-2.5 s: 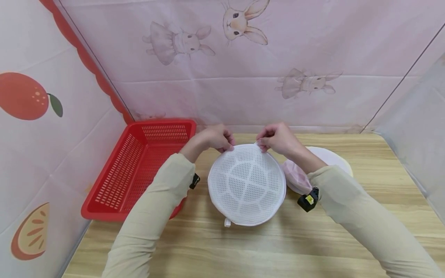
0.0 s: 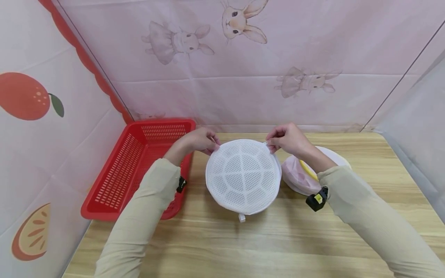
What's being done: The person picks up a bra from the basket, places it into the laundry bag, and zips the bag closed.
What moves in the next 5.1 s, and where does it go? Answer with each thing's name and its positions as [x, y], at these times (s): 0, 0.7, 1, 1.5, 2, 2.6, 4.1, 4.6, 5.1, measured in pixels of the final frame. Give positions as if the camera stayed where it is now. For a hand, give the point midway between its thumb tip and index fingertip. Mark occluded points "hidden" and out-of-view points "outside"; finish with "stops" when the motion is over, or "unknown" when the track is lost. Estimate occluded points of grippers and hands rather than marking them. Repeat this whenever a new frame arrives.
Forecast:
round white mesh laundry bag: [243, 176] [247, 177] [248, 178] [247, 179] [245, 176] [240, 174] [251, 176] stops
left hand: [217, 147] [229, 144] [229, 146] [228, 147] [221, 145] [214, 146] [231, 144] stops
right hand: [264, 142] [256, 135] [255, 136] [255, 139] [264, 141] [265, 143] [258, 134] [258, 134] [259, 138]

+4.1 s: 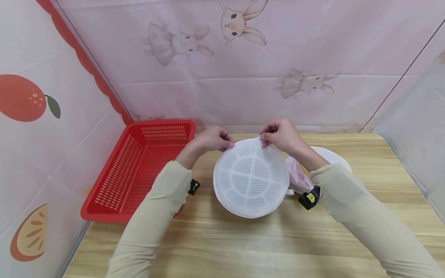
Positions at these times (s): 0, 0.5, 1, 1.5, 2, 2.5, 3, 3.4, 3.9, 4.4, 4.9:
left hand: [230, 146] [233, 145] [233, 147] [232, 146] [227, 146] [220, 146] [220, 148] [222, 147] [230, 144] stops
right hand: [257, 136] [257, 135] [258, 139] [258, 140] [264, 141] [272, 145] [269, 145] [269, 143] [265, 136] [261, 135] [260, 136]

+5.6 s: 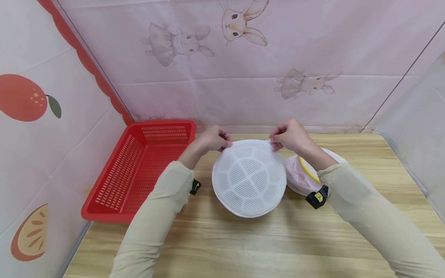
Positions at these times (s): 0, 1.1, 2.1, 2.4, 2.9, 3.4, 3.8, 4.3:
round white mesh laundry bag: [249, 178] [247, 179] [256, 179] [255, 175] [254, 172] [251, 169] stops
right hand: [267, 140] [266, 140] [266, 138] [272, 137] [275, 136] [272, 136] [276, 146] [279, 161]

